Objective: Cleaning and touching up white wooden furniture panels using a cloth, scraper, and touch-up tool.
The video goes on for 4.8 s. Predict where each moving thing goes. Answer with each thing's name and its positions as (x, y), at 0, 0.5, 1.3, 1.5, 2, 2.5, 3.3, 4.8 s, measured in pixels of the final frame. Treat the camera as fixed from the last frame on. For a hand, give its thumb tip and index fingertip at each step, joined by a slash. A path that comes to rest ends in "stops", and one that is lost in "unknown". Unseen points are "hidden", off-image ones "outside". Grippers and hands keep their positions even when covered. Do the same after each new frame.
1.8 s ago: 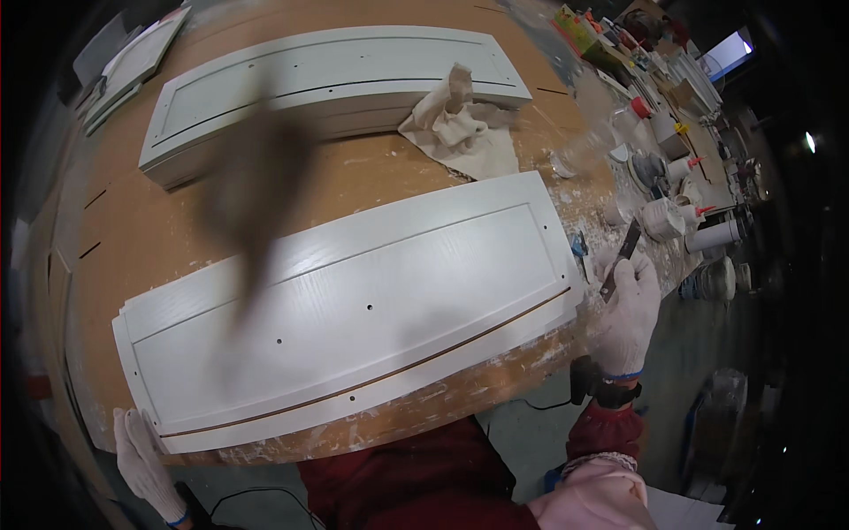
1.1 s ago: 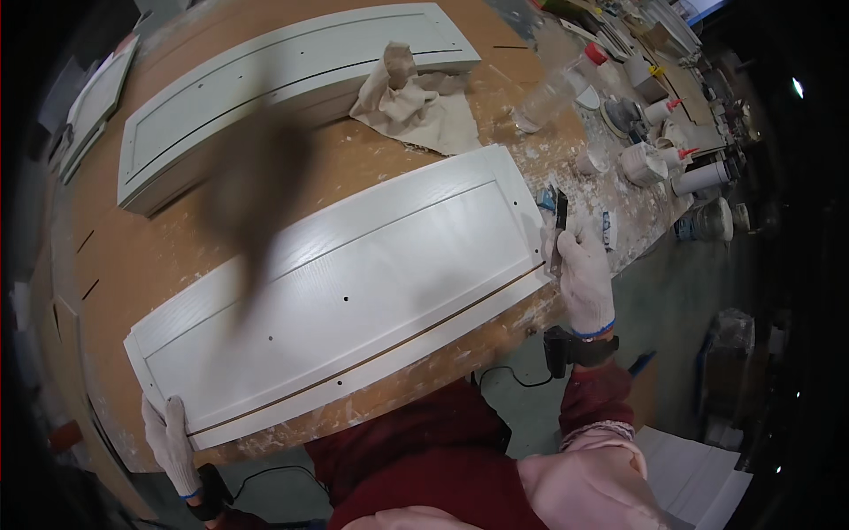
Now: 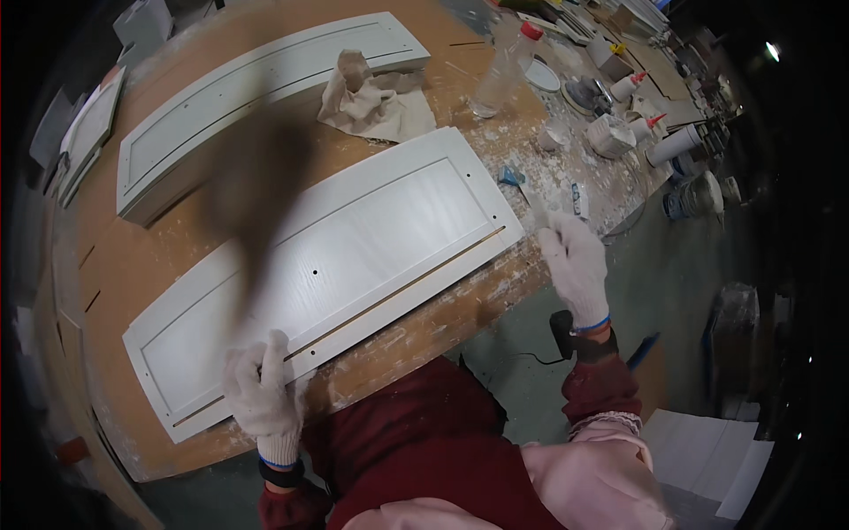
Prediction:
white wooden panel with groove: (318, 274) (315, 280) (320, 280) (313, 283) (309, 282) (292, 287) (226, 323) (254, 304)
flat metal scraper blade: (541, 215) (505, 236) (524, 201) (472, 177) (452, 178) (503, 180) hidden (251, 351)
left hand: (307, 366)/(267, 335) (308, 373)/(265, 339) (310, 373)/(270, 341) (310, 373)/(270, 342) (312, 370)/(269, 339) (314, 361)/(274, 330) (206, 406)/(168, 414) (159, 399)/(146, 390)
right hand: (550, 229)/(550, 221) (528, 245)/(526, 236) (533, 218)/(530, 204) (490, 192)/(486, 181) (478, 179)/(471, 173) (509, 195)/(508, 187) (199, 254)/(203, 244) (279, 376)/(255, 344)

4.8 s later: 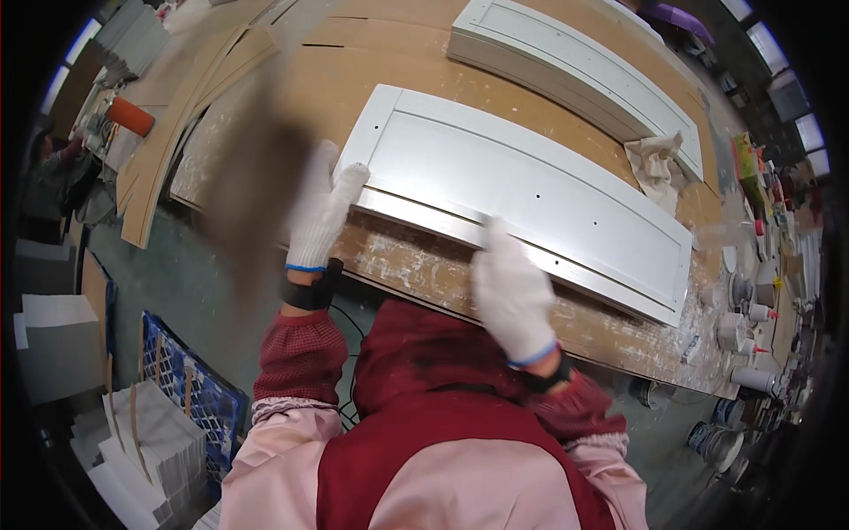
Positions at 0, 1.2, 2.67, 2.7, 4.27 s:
white wooden panel with groove: (531, 199) (518, 193) (529, 155) (527, 152) (563, 220)
flat metal scraper blade: (486, 220) (635, 276) (348, 152) (346, 151) (695, 317)
left hand: (359, 161)/(332, 144) (335, 175)/(330, 163) (531, 281)/(535, 236) (531, 283)/(532, 235) (508, 274)/(536, 231)
right hand: (486, 257)/(492, 219) (624, 300)/(642, 281) (382, 143)/(381, 141) (368, 150)/(369, 148) (682, 324)/(680, 316)

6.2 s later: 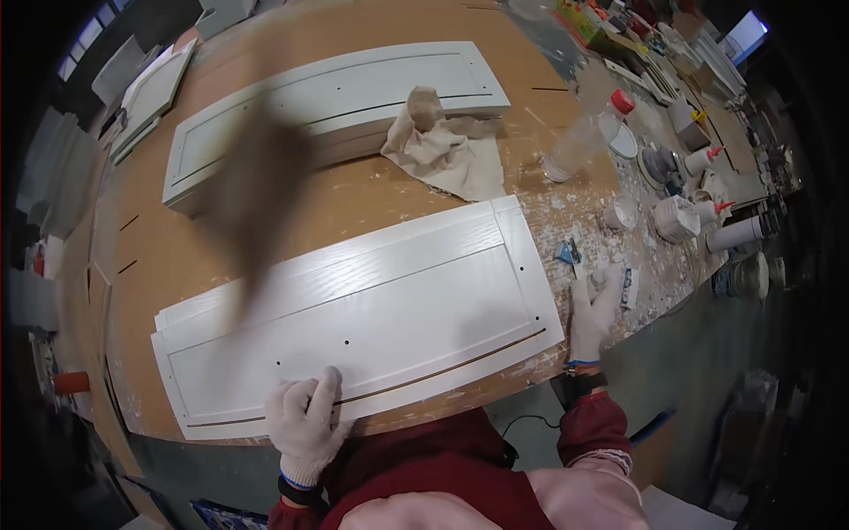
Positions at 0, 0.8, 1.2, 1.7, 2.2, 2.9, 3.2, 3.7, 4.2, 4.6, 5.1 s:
white wooden panel with groove: (356, 331) (295, 328) (279, 321) (276, 337) (339, 318) (376, 327) (376, 327) (369, 332) (369, 320) (360, 319) (368, 324)
blue touch-up tool: (569, 253) hidden hidden hidden (573, 272) (632, 210) (629, 209) (644, 219) (651, 279) (642, 282) (639, 304)
left hand: (341, 407)/(325, 371) (343, 358)/(341, 334) (352, 344)/(356, 324) (350, 366)/(352, 343) (337, 407)/(320, 359) (335, 411)/(338, 382) (336, 408)/(341, 377) (346, 417)/(331, 368) (340, 413)/(322, 358) (339, 411)/(322, 356) (381, 387)/(387, 346)
right hand: (578, 283)/(603, 264) (564, 219)/(558, 198) (514, 206)/(512, 182) (508, 209)/(513, 188) (568, 277)/(581, 267) (631, 213)/(638, 201) (626, 212)/(632, 201) (651, 219)/(650, 216) (646, 277)/(655, 265) (642, 278)/(651, 265) (629, 301)/(633, 285)

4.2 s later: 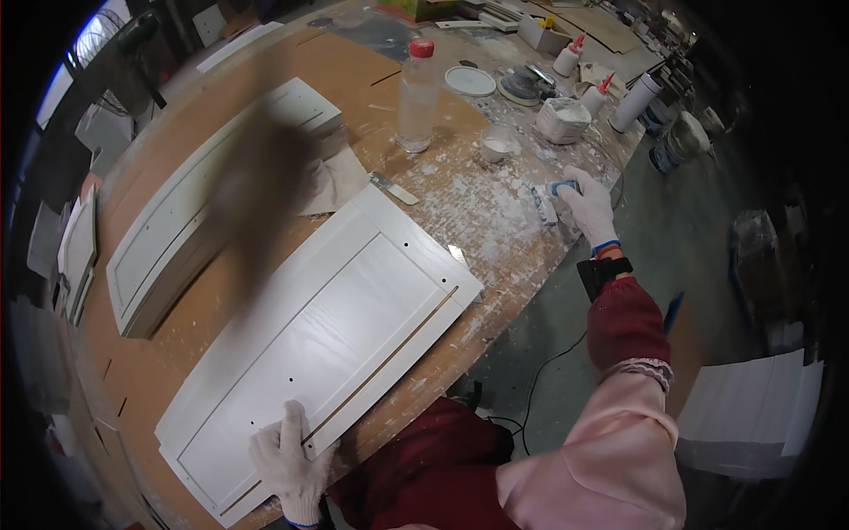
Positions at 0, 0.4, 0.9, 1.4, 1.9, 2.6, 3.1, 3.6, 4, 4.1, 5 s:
blue touch-up tool: (562, 187) (556, 193) (551, 211) (511, 297) (511, 296) (502, 296) (510, 290) (499, 298) (472, 289) (469, 291) (474, 285)
left hand: (331, 448)/(284, 404) (331, 447)/(284, 402) (351, 409)/(326, 368) (343, 405)/(324, 363) (343, 406)/(325, 364) (343, 406)/(324, 363) (346, 403)/(327, 362) (340, 395)/(326, 363) (338, 391)/(330, 362) (336, 390)/(330, 364) (327, 392)/(331, 366)
right hand: (559, 188)/(565, 172) (558, 191)/(561, 175) (544, 217)/(542, 201) (506, 305)/(512, 281) (506, 298)/(511, 274) (501, 293)/(503, 270) (501, 291)/(501, 269) (494, 302)/(491, 276) (470, 296)/(461, 270) (467, 297)/(457, 273) (470, 290)/(461, 267)

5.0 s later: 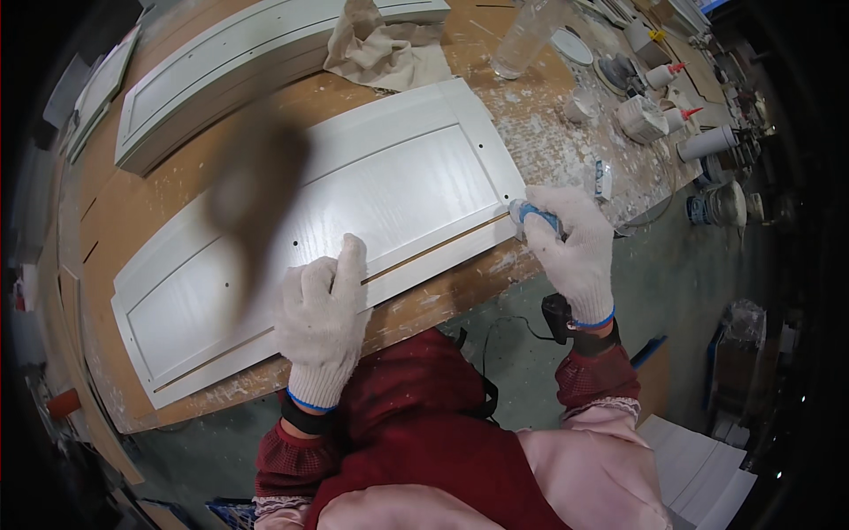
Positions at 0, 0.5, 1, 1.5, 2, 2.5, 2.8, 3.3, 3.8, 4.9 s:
white wooden panel with groove: (321, 236) (318, 234) (318, 234) (318, 236) (319, 236) (308, 237) (305, 239) (309, 240) (313, 238) (292, 245)
blue touch-up tool: (535, 215) (524, 206) (525, 204) (528, 215) (532, 218) (534, 219) (516, 212) (518, 218) (540, 251) (549, 203)
left hand: (330, 275)/(350, 244) (335, 276)/(350, 246) (337, 275)/(351, 245) (342, 271)/(347, 242) (340, 277)/(353, 244) (336, 275)/(339, 244) (336, 276)/(341, 246) (334, 274)/(342, 243) (336, 277)/(343, 246) (297, 290)/(296, 263)
right hand: (528, 218)/(529, 191) (518, 207)/(516, 182) (521, 210)/(520, 184) (524, 217)/(523, 191) (530, 219)/(526, 197) (534, 219)/(533, 194) (517, 211)/(511, 183) (520, 215)/(513, 192) (537, 251)/(530, 229) (542, 204)/(550, 187)

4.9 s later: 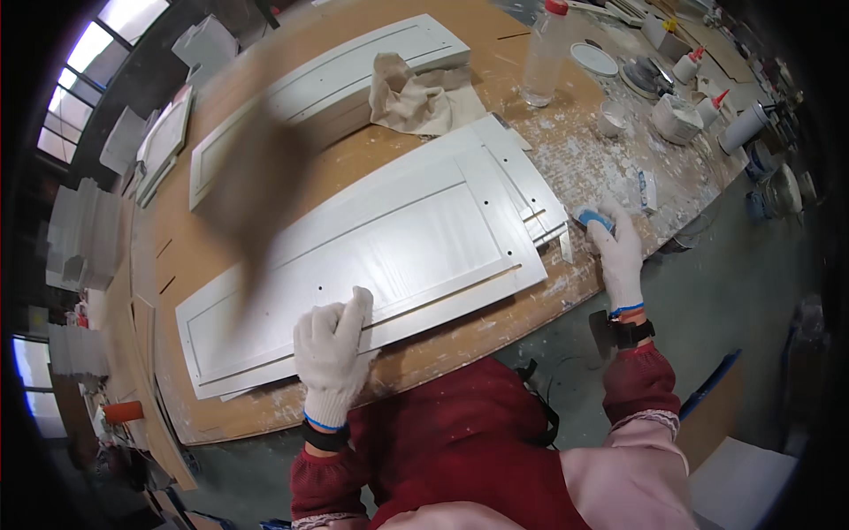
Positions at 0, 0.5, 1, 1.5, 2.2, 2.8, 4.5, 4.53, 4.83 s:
white wooden panel with groove: (356, 276) (335, 275) (337, 277) (339, 276) (344, 279) (348, 283) (343, 281) (340, 281) (336, 285)
blue touch-up tool: (594, 220) (585, 204) stops
beige cloth: (422, 99) (422, 99) (426, 101) (705, 159) (554, 317) (550, 317) (528, 322) (526, 323) (567, 396)
left hand: (361, 316)/(359, 291) (361, 311)/(367, 289) (366, 317)/(368, 293) (366, 309)/(365, 284) (438, 275)/(435, 244) stops
right hand: (590, 223)/(597, 205) (506, 125)/(489, 94) (407, 101)/(390, 91) (757, 138)/(751, 127) (535, 262)/(539, 252) (539, 252)/(533, 236) (501, 253)/(509, 242) (506, 264)/(512, 252) (556, 353)/(556, 340)

